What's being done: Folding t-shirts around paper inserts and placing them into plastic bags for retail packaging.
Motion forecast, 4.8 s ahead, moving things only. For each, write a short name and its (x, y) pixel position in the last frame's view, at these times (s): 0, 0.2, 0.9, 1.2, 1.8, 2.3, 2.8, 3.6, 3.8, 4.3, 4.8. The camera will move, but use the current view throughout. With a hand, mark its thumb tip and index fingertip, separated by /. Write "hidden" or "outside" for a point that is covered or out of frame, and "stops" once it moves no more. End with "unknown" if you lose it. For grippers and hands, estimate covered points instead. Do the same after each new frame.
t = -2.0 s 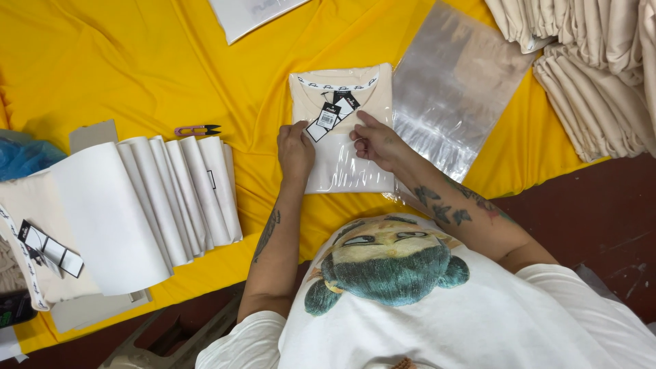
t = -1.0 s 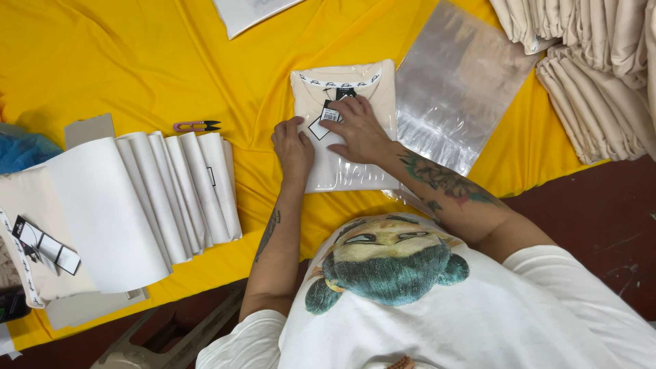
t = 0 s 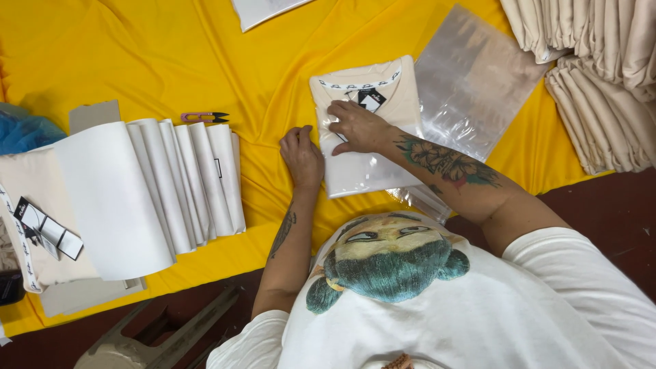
bagged cream t-shirt with tags: (370, 126) (380, 128) (375, 112) (363, 114) outside (209, 19) stops
folded cream t-shirt with paper insert: (80, 207) (80, 207) (80, 207) (80, 207) (80, 207) (80, 207) (83, 222) (325, 184) (324, 181) (336, 181) (331, 170)
clear plastic bag: hidden hidden hidden hidden hidden hidden hidden hidden hidden (459, 114) (466, 100)
left hand: (307, 141)/(311, 128) (311, 139)/(313, 128) (332, 125)/(327, 102) (328, 138)/(318, 124) (217, 30)/(184, 11) outside (18, 243)/(16, 239) (285, 222)/(282, 225) (284, 223)/(274, 222) (361, 130)/(362, 116) (446, 116)/(428, 112)
right hand: (334, 155)/(331, 130) (353, 141)/(367, 127) (416, 103)/(421, 84) (423, 87)/(414, 85) (402, 136)/(419, 105) (218, 201)/(209, 186) (109, 231)/(125, 213) (348, 166)/(349, 142) (366, 150)/(370, 124) (424, 142)/(424, 141) (452, 109)/(439, 113)

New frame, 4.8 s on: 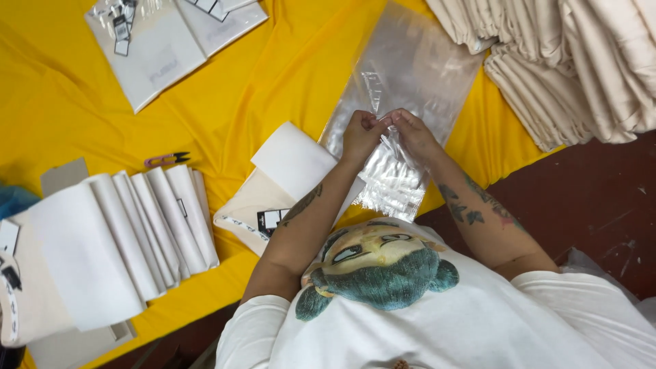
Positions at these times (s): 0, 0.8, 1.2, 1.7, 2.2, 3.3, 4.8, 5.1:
folded cream t-shirt with paper insert: (285, 193) (285, 193) (285, 201) (281, 200) (288, 207) (321, 187) (317, 178) (314, 179)
clear plastic bag: (405, 103) (400, 96) (379, 96) (361, 99) (341, 92) (311, 85) (304, 70) (301, 68)
left hand: (389, 121)/(374, 119) (358, 123)/(351, 122) (312, 125)/(294, 102) (285, 149)/(280, 141) (302, 153)/(280, 116) (288, 156)/(271, 134) (341, 144)/(357, 132) (338, 141)/(348, 123)
right hand: (393, 113)/(383, 118) (330, 155)/(363, 94) (339, 126)/(328, 112) (320, 117)/(309, 110) (326, 139)/(296, 133) (365, 115)/(361, 114) (349, 117)/(345, 116) (345, 123)/(350, 114)

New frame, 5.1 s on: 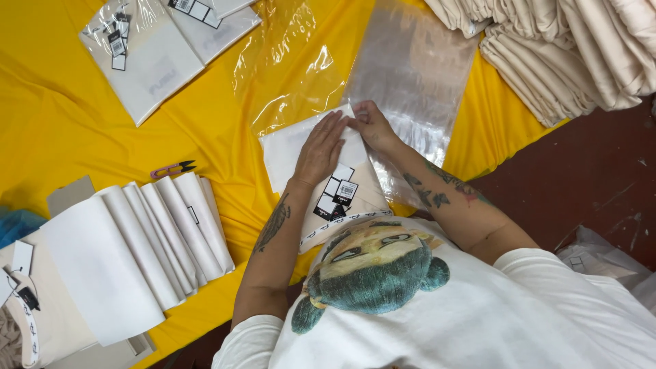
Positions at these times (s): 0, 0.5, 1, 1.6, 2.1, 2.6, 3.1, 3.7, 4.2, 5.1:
clear plastic bag: (299, 67) (299, 65) (294, 64) (300, 79) (303, 104) (301, 113) (300, 106) (299, 116) stops
left hand: (342, 136)/(350, 117) (341, 121)/(352, 103) (343, 130)/(355, 110) (323, 163)/(328, 142) (279, 172)/(282, 172) (336, 192)/(316, 186) (327, 204)/(326, 197) (330, 194)/(315, 179) (344, 188)/(329, 170) (314, 197)/(307, 191)
right hand: (347, 118)/(351, 109) (342, 103)/(333, 107) (344, 98)/(336, 104) (363, 127)/(357, 127) (347, 151)/(346, 148) (348, 144)/(349, 143) (339, 148)/(338, 145) (338, 157)/(339, 155) (338, 156)/(339, 155) (323, 163)/(324, 161)

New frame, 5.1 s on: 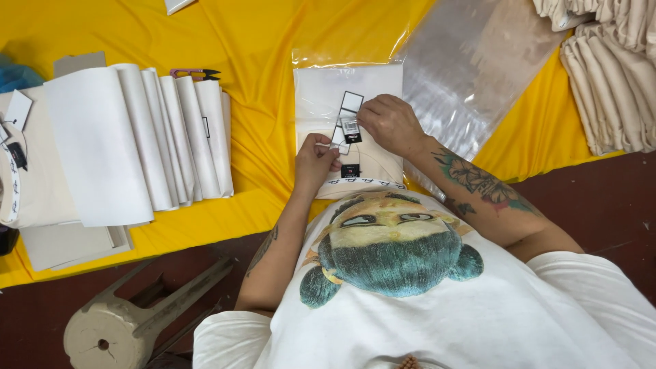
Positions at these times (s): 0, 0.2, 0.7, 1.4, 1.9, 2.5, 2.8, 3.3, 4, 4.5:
folded cream t-shirt with paper insert: (348, 129) (348, 129) (349, 129) (352, 131) (348, 133) (346, 112) (343, 97) (367, 52) (376, 23) (365, 52)
clear plastic bag: (348, 62) (350, 59) (351, 56) (347, 76) (345, 109) (347, 93) (341, 90) (357, 79) (372, 42) (362, 79)
left hand: (336, 151)/(330, 143) (336, 140)/(333, 135) (334, 129)/(323, 118) (304, 147)/(305, 150) (313, 199)/(295, 191) (317, 165)/(318, 155) (331, 148)/(338, 142) (339, 91)/(356, 85) (379, 63)/(371, 35) (336, 160)/(345, 146)
right hand: (359, 117)/(360, 115) (359, 119)/(361, 116) (364, 119)/(364, 118) (370, 143)/(377, 143) (371, 183)/(380, 178) (351, 154)/(358, 151) (354, 162)/(360, 159) (341, 185)/(342, 181) (330, 188)/(330, 185) (389, 170)/(395, 154)

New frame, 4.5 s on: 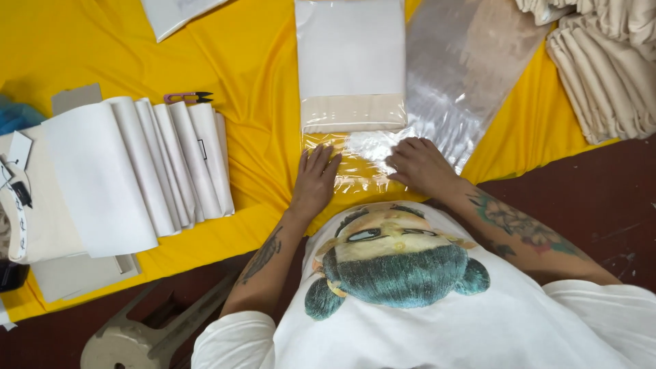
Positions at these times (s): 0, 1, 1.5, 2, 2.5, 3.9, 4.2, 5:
folded cream t-shirt with paper insert: (352, 64) (353, 80) (350, 84) (352, 85) (350, 87) (358, 61) (357, 62) (348, 71)
clear plastic bag: (352, 90) (354, 103) (351, 107) (353, 107) (350, 110) (361, 81) (360, 81) (351, 89)
left hand: (333, 171)/(341, 157) (330, 129)/(333, 108) (338, 185)/(339, 176) (338, 182)/(338, 184) (332, 205)/(338, 202) (387, 79)/(392, 57) (383, 49)/(384, 24) (311, 163)/(325, 148)
right hand: (386, 177)/(391, 161) (373, 137)/(362, 100) (349, 163)/(338, 136) (350, 164)/(339, 137) (347, 165)/(336, 137) (404, 150)/(390, 135) (401, 153)/(393, 129) (411, 142)/(391, 133)

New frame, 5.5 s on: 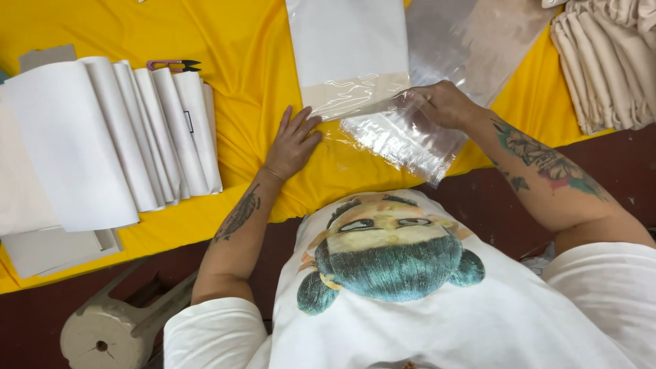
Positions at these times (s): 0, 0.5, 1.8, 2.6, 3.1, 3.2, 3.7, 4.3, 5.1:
folded cream t-shirt with paper insert: (350, 49) (347, 47) (351, 37) (354, 33) (357, 41) (360, 42) (325, 79) outside outside
clear plastic bag: (352, 67) (347, 51) (351, 37) (354, 33) (357, 41) (360, 42) (325, 79) outside outside
left hand: (321, 140)/(321, 133) (311, 116)/(305, 108) (297, 56)/(301, 57) (294, 61)/(285, 50) (291, 69)/(303, 47) (285, 64)/(289, 43) (298, 98)/(274, 76) outside outside
right hand: (408, 96)/(397, 100) (405, 78)/(399, 92) (409, 52)/(409, 60) (424, 40)/(425, 55) (409, 27)/(408, 43) (421, 9)/(409, 25) (391, 85)/(390, 82) outside outside

